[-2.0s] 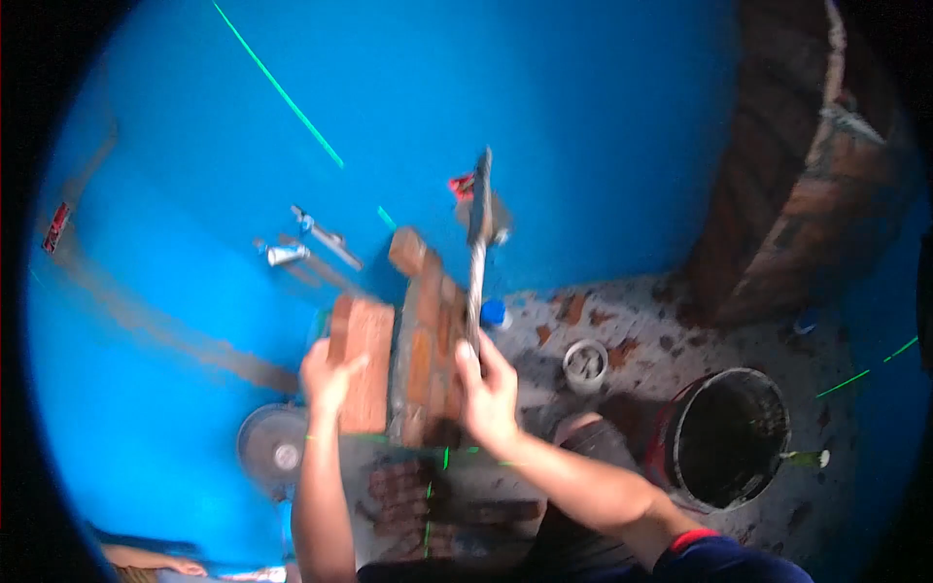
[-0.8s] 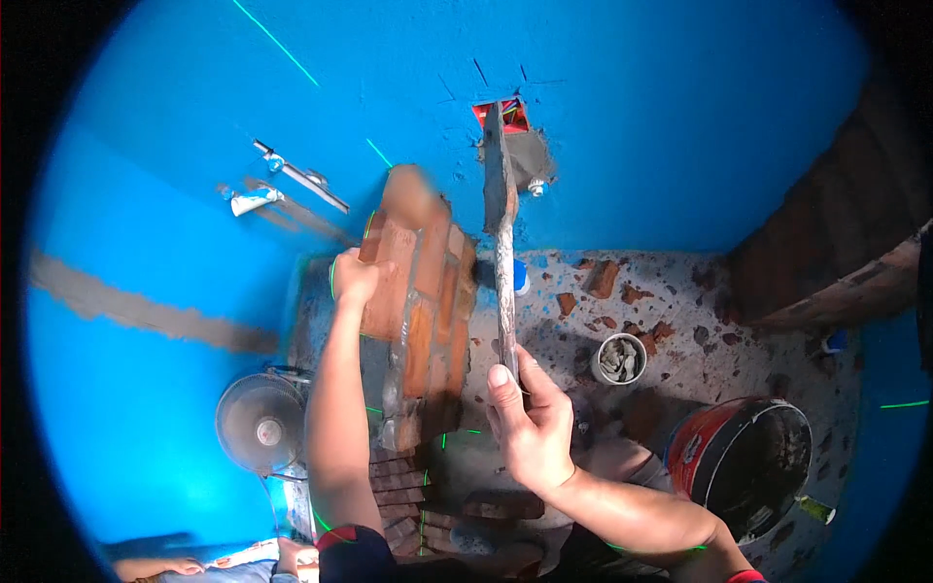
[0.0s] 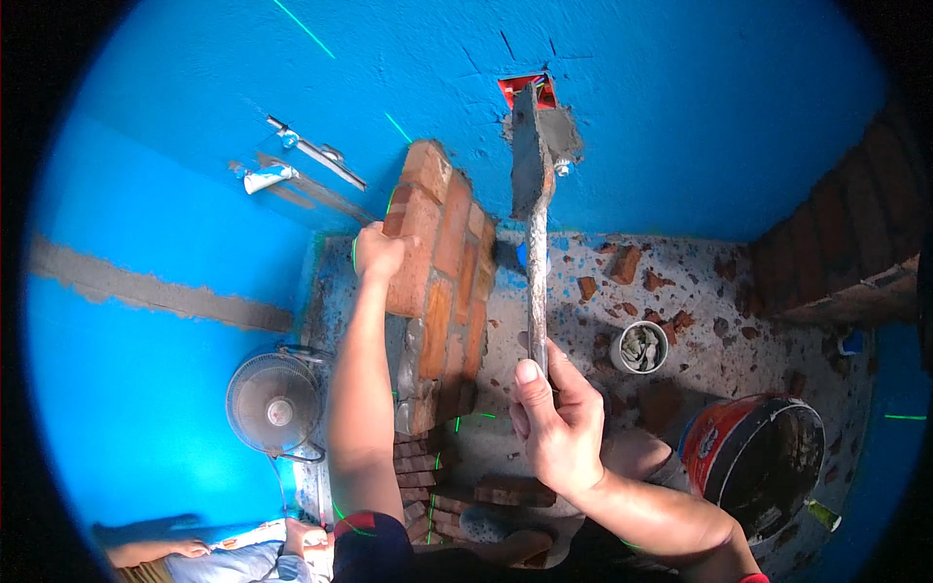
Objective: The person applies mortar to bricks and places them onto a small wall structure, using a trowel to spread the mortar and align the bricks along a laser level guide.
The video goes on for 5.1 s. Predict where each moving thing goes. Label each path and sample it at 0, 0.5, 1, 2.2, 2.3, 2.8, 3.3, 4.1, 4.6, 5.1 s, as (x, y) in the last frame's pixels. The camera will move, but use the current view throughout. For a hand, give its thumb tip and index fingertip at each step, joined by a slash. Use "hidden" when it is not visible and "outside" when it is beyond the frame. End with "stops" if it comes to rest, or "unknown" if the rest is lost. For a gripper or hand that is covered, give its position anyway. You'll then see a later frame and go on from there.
metal brick trowel: (538, 238) (538, 243) (546, 243) (506, 272) (493, 277) (447, 267) (428, 258) (428, 273) (428, 281) (487, 346)
left hand: (415, 238)/(400, 230) (416, 239)/(399, 229) (417, 239)/(397, 230) (374, 321)/(360, 305) (396, 314)/(364, 292) (416, 295)/(392, 276) (411, 292)/(394, 276) (412, 291)/(397, 276) (415, 296)/(399, 278) (407, 297)/(378, 276)
right hand: (524, 367)/(518, 338) (528, 368)/(520, 345) (537, 363)/(523, 357) (517, 358)/(516, 374) (515, 367)/(509, 375) (497, 353)/(489, 322) (509, 309)/(479, 270) (514, 322)/(478, 283) (513, 336)/(486, 295) (482, 372)/(477, 399)

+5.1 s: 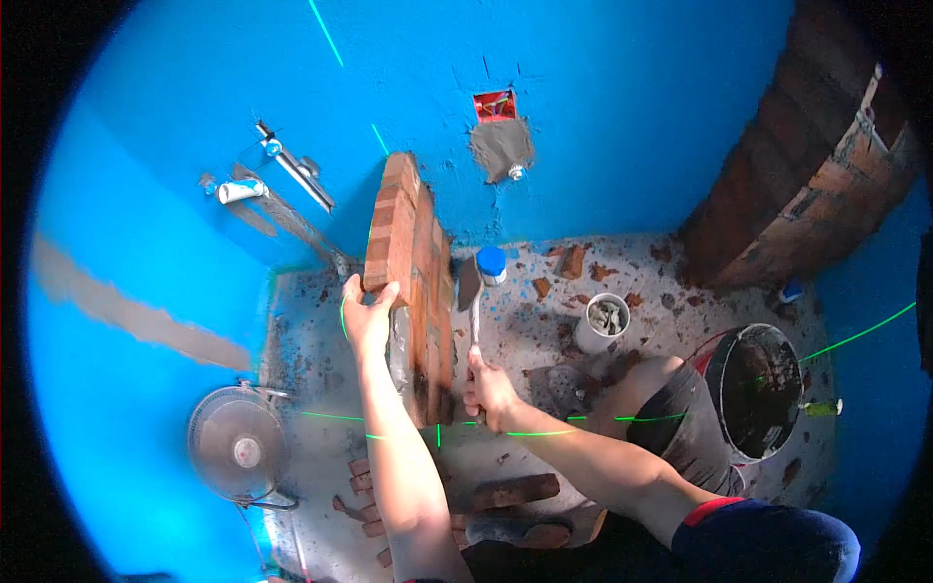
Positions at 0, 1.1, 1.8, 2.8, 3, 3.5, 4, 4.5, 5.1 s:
metal brick trowel: (475, 321) (435, 287) (479, 274) (765, 481) (781, 492) (800, 348) (536, 122) (332, 168) (356, 167)
left hand: (393, 286)/(360, 273) (392, 287)/(380, 272) (398, 295)/(359, 287) (587, 401)/(579, 399) (594, 376)/(584, 381) (482, 259)/(487, 266) (425, 268)/(436, 273) (488, 243)/(486, 252) (478, 243)/(475, 249)
right hand: (474, 347)/(472, 376) (434, 310)/(432, 339) (483, 291)/(475, 320) (762, 519)/(768, 521) (777, 491)/(781, 496) (772, 412)/(778, 419) (614, 212)/(647, 242) (330, 142)/(331, 128) (343, 141)/(345, 138)

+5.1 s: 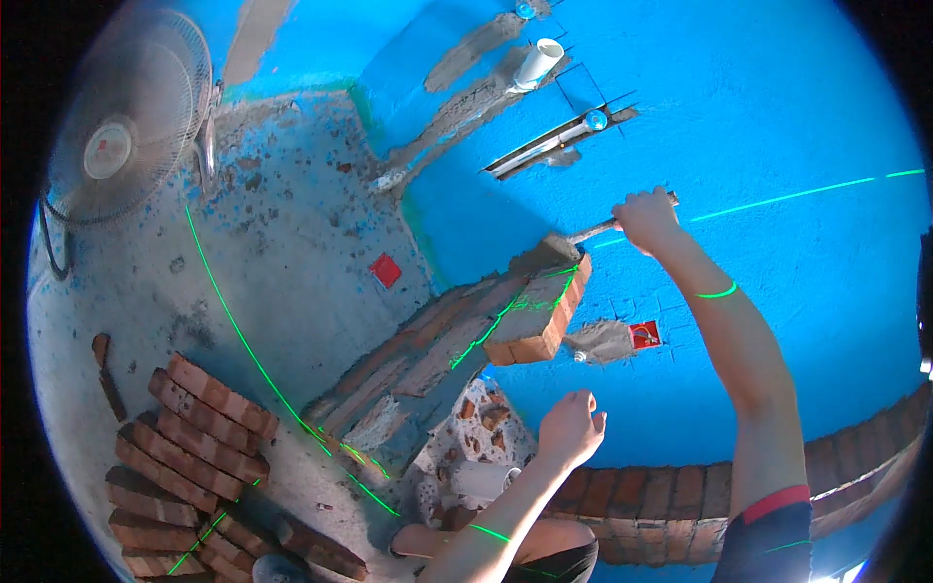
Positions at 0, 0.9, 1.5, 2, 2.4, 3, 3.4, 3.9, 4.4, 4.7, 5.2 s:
metal brick trowel: (590, 233) (589, 241) (587, 234) (572, 245) (546, 260) (549, 252) (545, 258) (538, 268) (642, 304) (687, 500) outside
left hand: (605, 414)/(590, 409) (596, 405)/(581, 401) (591, 394)/(576, 390) (590, 389)/(571, 373) (589, 390)/(565, 362) (587, 392)/(561, 362) (589, 392)/(562, 362) (586, 393)/(560, 361) (573, 413)/(553, 392) (557, 406)/(536, 406) (559, 465)/(545, 461)
right hand: (624, 225)/(624, 223) (630, 233)/(631, 231) (633, 231)/(636, 232) (610, 237)/(612, 239) (586, 251)/(587, 252) (592, 244)/(592, 241) (583, 251)/(593, 250) (580, 256)/(589, 255) (669, 358)/(657, 369) (687, 548)/(663, 551) outside

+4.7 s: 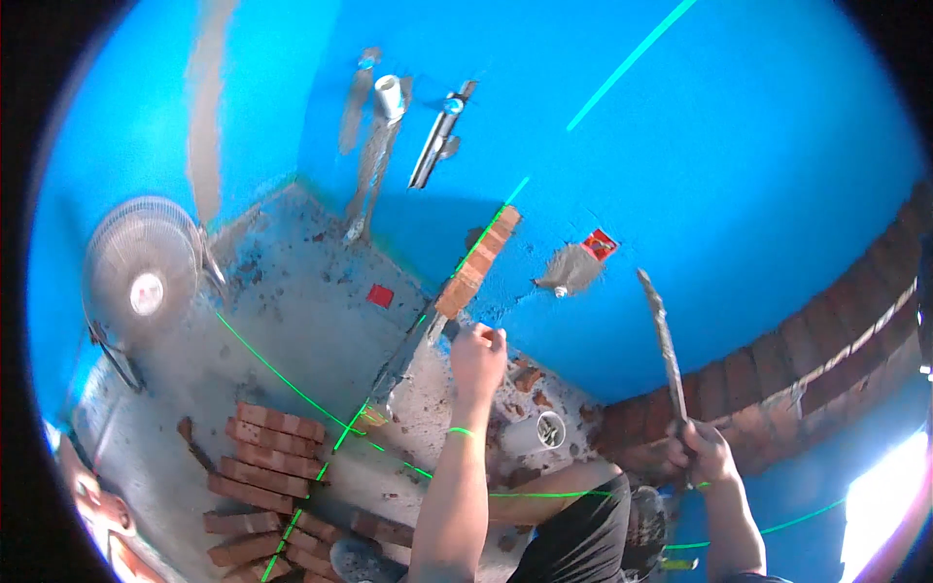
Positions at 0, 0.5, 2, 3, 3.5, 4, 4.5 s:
metal brick trowel: (672, 372) (756, 537) (676, 464) (677, 475) (687, 541) (657, 560) (626, 580)
red clay brick: (383, 529) (383, 529) (388, 533) (630, 380) (655, 421) (584, 477) (570, 481)
left hand: (503, 329)/(491, 336) (533, 379)/(522, 381) (394, 540)/(403, 525) (658, 353)/(643, 381) (682, 408)/(677, 401) (599, 480)/(585, 462) (588, 487)/(566, 468)
right hand: (694, 424)/(674, 435) (731, 581)/(727, 579) (637, 512)/(638, 524) (641, 510)/(638, 522) (689, 572)/(687, 575) (679, 574)/(678, 574) outside

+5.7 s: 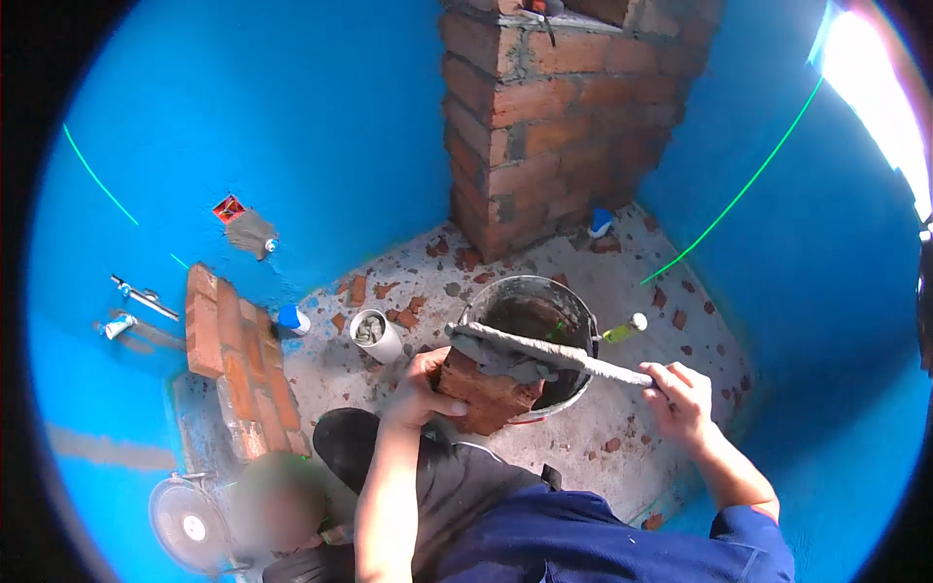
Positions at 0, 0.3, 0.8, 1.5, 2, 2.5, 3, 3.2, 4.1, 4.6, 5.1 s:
metal brick trowel: (571, 360) (566, 365) (581, 360) (553, 329) (504, 353) (529, 365) (505, 354) (485, 337) (249, 403) (185, 334) (253, 295)
red clay brick: (490, 386) (483, 384) (449, 378) (472, 333) (457, 310) (434, 303) (348, 309) (254, 375) (197, 552) (178, 531) (200, 436)
left hand: (461, 414)/(470, 365) (456, 413)/(465, 355) (436, 406)/(427, 338) (480, 364)/(448, 334) (478, 337)/(438, 322) (452, 331)/(410, 313) (378, 337)/(334, 324) (284, 380)/(255, 372) (210, 582)/(190, 553) (188, 553)/(168, 534) (205, 432)/(193, 425)
right hand: (644, 390)/(646, 368) (640, 392)/(644, 367) (631, 395)/(636, 373) (567, 397)/(567, 373) (509, 412)/(520, 381) (559, 420)/(563, 391) (542, 412)/(531, 386) (509, 410)/(510, 380) (295, 457)/(298, 455) (211, 379)/(219, 387) (258, 341)/(262, 349)

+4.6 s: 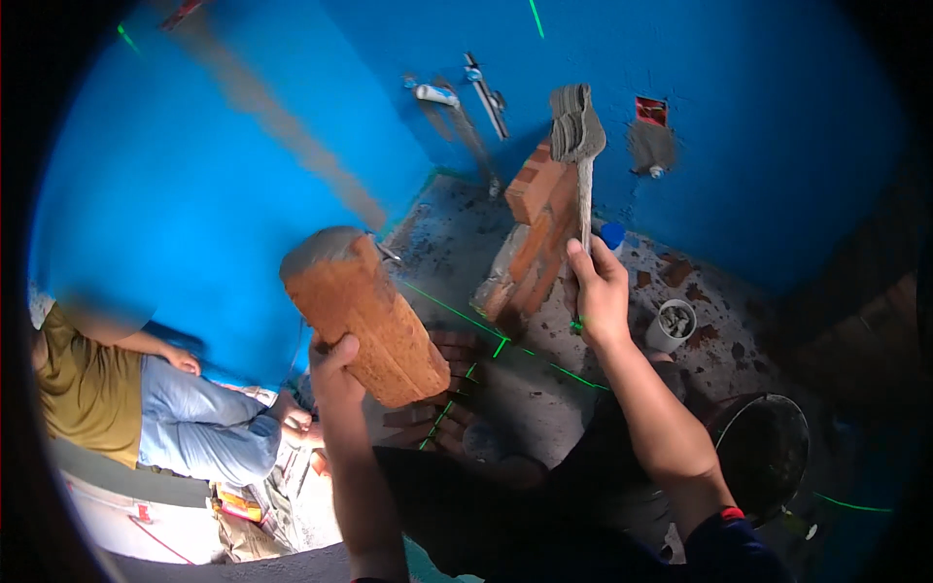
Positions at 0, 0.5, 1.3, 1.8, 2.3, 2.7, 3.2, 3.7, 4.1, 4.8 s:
metal brick trowel: (585, 182) (664, 217) (657, 215) (653, 218) (653, 216) (650, 217) (639, 216) (640, 218) (630, 222) (606, 235)
red clay brick: (364, 318) (469, 255) (490, 251) stops
left hand: (349, 343)/(341, 302) (474, 255)/(465, 238) (494, 253)/(482, 233) (497, 249)/(488, 232) (497, 252)/(486, 235) (496, 254)/(479, 234) (498, 254)/(484, 233) (497, 255)/(474, 228) (475, 222)/(451, 211) (396, 293)/(392, 297)
right hand: (575, 245)/(572, 257) (634, 256)/(630, 265) (636, 257)/(633, 263) (637, 258)/(635, 262) (636, 257)/(633, 260) (635, 258)/(631, 260) (626, 260)/(623, 263) (627, 262)/(625, 262) (620, 267)/(617, 266) (613, 271)/(605, 270)

